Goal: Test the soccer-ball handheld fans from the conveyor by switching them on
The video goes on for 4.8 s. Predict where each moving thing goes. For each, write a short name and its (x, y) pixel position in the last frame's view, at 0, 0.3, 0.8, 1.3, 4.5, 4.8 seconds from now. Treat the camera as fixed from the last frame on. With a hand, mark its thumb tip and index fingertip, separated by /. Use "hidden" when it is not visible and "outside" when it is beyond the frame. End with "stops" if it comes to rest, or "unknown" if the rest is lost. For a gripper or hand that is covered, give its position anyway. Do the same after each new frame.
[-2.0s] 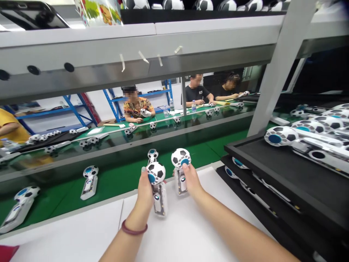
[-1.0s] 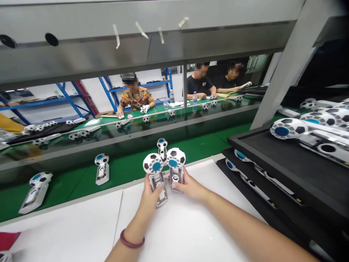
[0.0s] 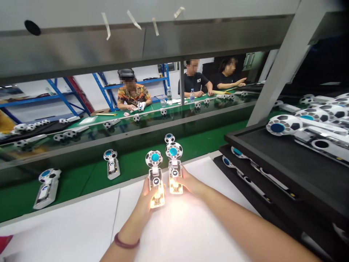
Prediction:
soccer-ball handheld fan: (155, 178) (154, 178) (152, 177) (152, 178) (130, 145) (130, 145)
soccer-ball handheld fan: (174, 168) (175, 169) (174, 169) (174, 169) (177, 138) (177, 138)
soccer-ball handheld fan: (47, 188) (47, 188) (47, 188) (47, 188) (115, 168) (117, 168)
soccer-ball handheld fan: (112, 164) (112, 164) (112, 164) (112, 164) (112, 164) (146, 151)
left hand: (160, 184)/(157, 177) (160, 183)/(155, 176) (157, 184)/(153, 176) (159, 187)/(153, 175) (123, 159)/(109, 159) unknown
right hand: (171, 178)/(172, 167) (171, 179)/(173, 167) (172, 181)/(172, 167) (171, 185)/(172, 167) (168, 147)/(171, 138) (161, 151)/(164, 149)

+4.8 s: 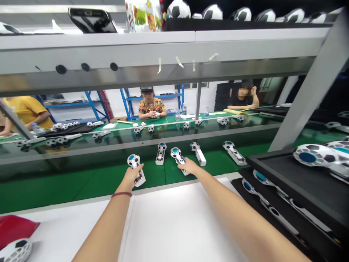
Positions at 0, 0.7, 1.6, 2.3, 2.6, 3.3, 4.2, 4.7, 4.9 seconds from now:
soccer-ball handheld fan: (138, 173) (155, 177) (164, 186) (164, 185) (163, 185) (163, 186) (158, 184) (150, 174) (148, 170)
soccer-ball handheld fan: (181, 161) (193, 184) (186, 181) (187, 181) (188, 181) (187, 182) (195, 178) (196, 167) (196, 163)
right hand: (178, 163)/(180, 162) (191, 162)/(183, 168) (183, 194)/(183, 184) (184, 195)/(183, 183) (184, 195)/(184, 183) (184, 198)/(183, 182) (192, 190)/(188, 177) unknown

